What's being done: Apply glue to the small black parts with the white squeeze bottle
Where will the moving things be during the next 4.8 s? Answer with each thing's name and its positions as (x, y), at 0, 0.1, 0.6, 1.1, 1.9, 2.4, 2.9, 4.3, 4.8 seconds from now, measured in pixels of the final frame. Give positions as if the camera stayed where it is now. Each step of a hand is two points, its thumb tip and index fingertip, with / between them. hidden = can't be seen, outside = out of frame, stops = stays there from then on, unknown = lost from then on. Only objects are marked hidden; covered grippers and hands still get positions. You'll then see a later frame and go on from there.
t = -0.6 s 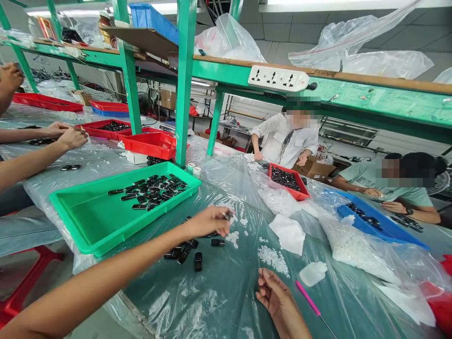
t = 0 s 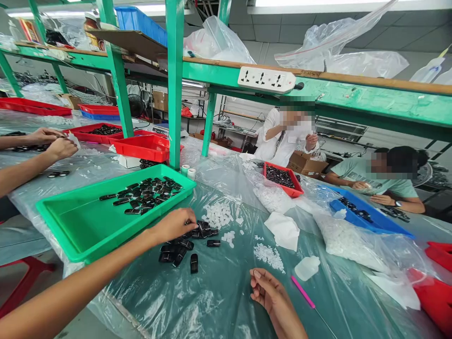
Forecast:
small black plastic part: hidden hidden hidden (196, 234) (232, 256) (252, 261) (251, 256) (250, 255) (248, 258)
white squeeze bottle: (307, 267) (307, 267) (307, 267) (307, 267) (307, 267) (308, 265) (307, 255) (298, 260) (281, 267)
left hand: (197, 222)/(196, 226) (200, 230)/(203, 232) (198, 231)/(205, 230) (198, 240)/(200, 237) (236, 261)/(237, 264) (262, 256)/(263, 261) (257, 259)/(258, 258) (254, 263)/(256, 255) (253, 266)/(257, 257)
right hand: (257, 271)/(251, 274) (257, 271)/(251, 275) (255, 272)/(248, 276) (253, 273)/(247, 277) (323, 266)/(325, 260) (304, 266)/(309, 257) (301, 253)/(301, 250) (312, 261)/(295, 258) (295, 261)/(284, 262)

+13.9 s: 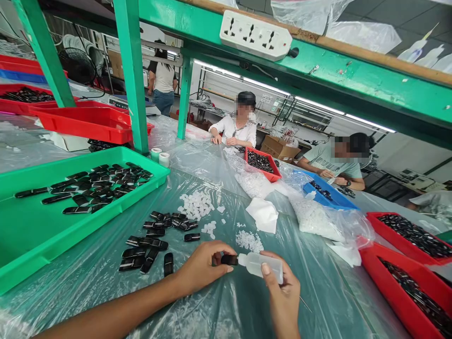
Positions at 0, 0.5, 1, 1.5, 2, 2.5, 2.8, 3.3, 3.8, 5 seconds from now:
white squeeze bottle: (262, 266) (262, 267) (267, 263) (269, 259) (270, 256) (262, 259) (263, 261) (262, 265) (264, 265) (291, 253)
right hand: (263, 263)/(262, 258) (262, 264)/(262, 258) (273, 257)/(262, 254) (283, 252)/(267, 252) (280, 250)/(269, 256) (274, 250)/(261, 254) (268, 255)/(256, 254) (264, 261)/(261, 256) (268, 259)/(260, 254) (284, 251)/(292, 250)

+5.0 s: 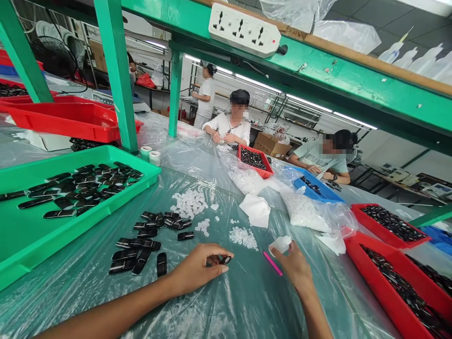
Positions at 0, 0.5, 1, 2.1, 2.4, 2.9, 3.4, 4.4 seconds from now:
small black plastic part: (221, 260) (222, 264) (224, 269) (224, 266) (224, 266) (222, 267) (223, 273) (214, 290)
pink-handled needle tool: (276, 267) (271, 265) (266, 256) (246, 288) (243, 298) (262, 293) (263, 263) (258, 271)
left hand: (228, 267)/(236, 256) (230, 272)/(241, 263) (228, 277)/(241, 271) (229, 273)/(239, 268) (229, 275)/(239, 268) (225, 274)/(239, 270) (227, 284)/(240, 275) (217, 305)/(240, 303)
right hand: (275, 245)/(283, 243) (277, 267)/(277, 274) (263, 262)/(261, 259) (250, 285)/(245, 278) (249, 289)/(243, 284) (259, 283)/(259, 279) (273, 266)/(270, 272) (205, 234)/(196, 233)

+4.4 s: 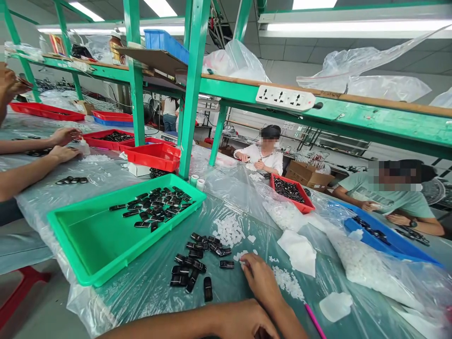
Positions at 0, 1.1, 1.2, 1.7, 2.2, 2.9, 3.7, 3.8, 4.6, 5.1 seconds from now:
small black plastic part: (262, 333) (274, 298) (274, 297) (273, 292) (271, 293) (273, 299) (275, 302) (275, 302) (276, 302) (265, 273)
small white plastic insert: (243, 263) (279, 292) (279, 293) (277, 285) (276, 286) (278, 292) hidden hidden hidden hidden
left hand: outside (283, 303)/(278, 324) (283, 301)/(277, 323) (282, 297)/(277, 319) (277, 285)/(285, 307) (273, 275)/(288, 308) (281, 295)/(284, 322) (282, 295)/(284, 321) (282, 297)/(284, 324) (276, 260)/(275, 274)
right hand: (249, 264)/(239, 262) (283, 300)/(278, 288) (282, 303)/(277, 288) (289, 299)/(279, 284) (297, 295)/(290, 292) (297, 288)/(291, 287) (288, 303)/(284, 299) (288, 304)/(284, 299) (283, 312)/(281, 303) (282, 310)/(277, 296)

